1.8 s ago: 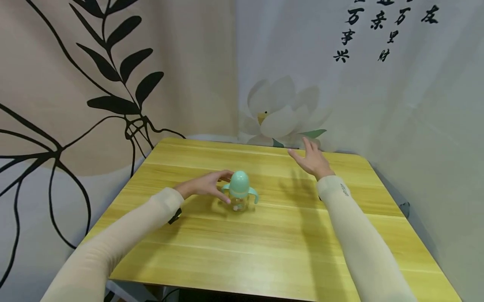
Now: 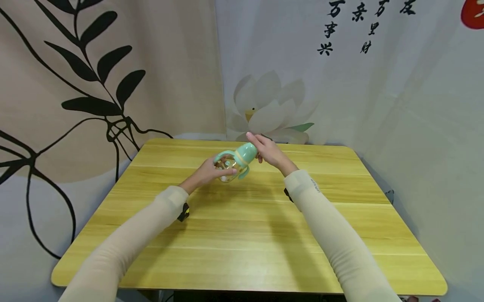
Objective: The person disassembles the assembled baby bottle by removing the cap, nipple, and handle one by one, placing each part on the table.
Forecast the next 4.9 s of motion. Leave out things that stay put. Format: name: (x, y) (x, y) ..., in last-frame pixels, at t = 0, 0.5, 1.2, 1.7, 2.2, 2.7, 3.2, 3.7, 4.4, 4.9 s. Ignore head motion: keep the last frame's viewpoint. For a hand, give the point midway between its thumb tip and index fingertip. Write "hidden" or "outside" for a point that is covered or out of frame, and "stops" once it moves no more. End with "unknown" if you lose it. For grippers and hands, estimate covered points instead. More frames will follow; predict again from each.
mint green dome cap: (247, 152) (251, 151) (252, 151) (253, 148) (274, 136) (295, 160) (295, 161) stops
nipple with yellow collar and straw: (240, 159) (246, 157) (248, 158) (248, 156) (241, 152) (240, 156) (242, 157) (241, 150) (244, 146) (247, 149)
mint green handle ring: (237, 162) (244, 161) (246, 162) (244, 161) (236, 158) (234, 162) (236, 162) (235, 157) (237, 151) (241, 152)
left hand: (230, 164) (241, 164) (243, 169) (242, 168) (233, 164) (230, 170) (232, 170) (232, 165) (236, 161) (239, 163)
right hand: (244, 140) (247, 141) (251, 145) (256, 143) (278, 130) (298, 155) (300, 157) (294, 146) (241, 143) (243, 145)

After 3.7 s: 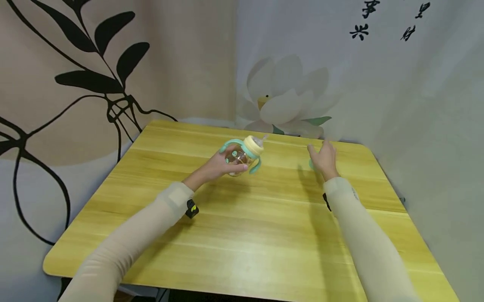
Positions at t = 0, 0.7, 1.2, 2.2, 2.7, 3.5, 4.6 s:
clear baby bottle body: (238, 160) (241, 154) (244, 155) (246, 170) (243, 161) (248, 166) (243, 165)
nipple with yellow collar and straw: (254, 144) (259, 142) (262, 145) (265, 155) (264, 148) (268, 154) (265, 153)
mint green handle ring: (247, 151) (249, 145) (255, 147) (257, 160) (251, 151) (254, 157) (256, 158)
left hand: (243, 160) (248, 156) (252, 159) (253, 170) (252, 163) stops
right hand: (311, 142) (256, 138) (258, 140) (259, 157) (271, 129) (261, 151) (264, 137)

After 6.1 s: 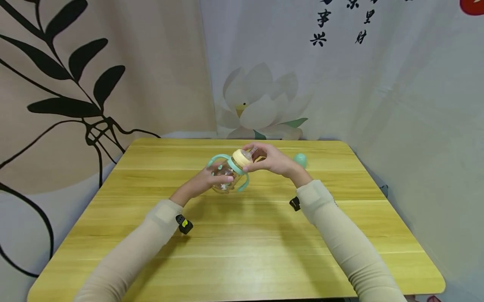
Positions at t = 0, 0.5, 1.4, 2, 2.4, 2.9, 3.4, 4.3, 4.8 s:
clear baby bottle body: (225, 177) (225, 176) (220, 174) (221, 175) (221, 176) (218, 177) (210, 178) (210, 178) (209, 171)
nipple with yellow collar and straw: (242, 159) (249, 139) (269, 141) (276, 157) (277, 161) (271, 152) (269, 158) (269, 158) (273, 157)
mint green handle ring: (234, 166) (233, 166) (227, 164) (228, 165) (228, 166) (224, 166) (218, 168) (217, 169) (216, 162)
left hand: (231, 170) (229, 172) (223, 170) (225, 172) (225, 174) (221, 174) (214, 176) (212, 176) (213, 169)
right hand: (239, 160) (247, 146) (265, 143) (273, 160) (275, 164) (270, 155) (265, 159) (266, 156) (262, 140)

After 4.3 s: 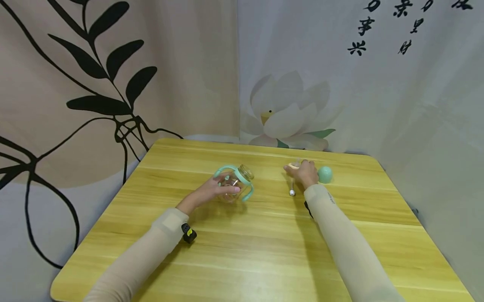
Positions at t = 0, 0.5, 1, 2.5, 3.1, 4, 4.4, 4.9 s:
clear baby bottle body: (233, 185) (233, 177) (237, 160) (234, 163) (233, 165) (229, 166) (229, 150) (232, 131)
mint green handle ring: (240, 176) (241, 169) (243, 149) (270, 121) (274, 160) (266, 166) stops
left hand: (236, 183) (237, 176) (242, 155) (235, 162) (234, 164) (230, 164) (228, 145) (231, 130)
right hand: (290, 165) (288, 149) (252, 165) (273, 143) (280, 173) (275, 176) (276, 167) (275, 162)

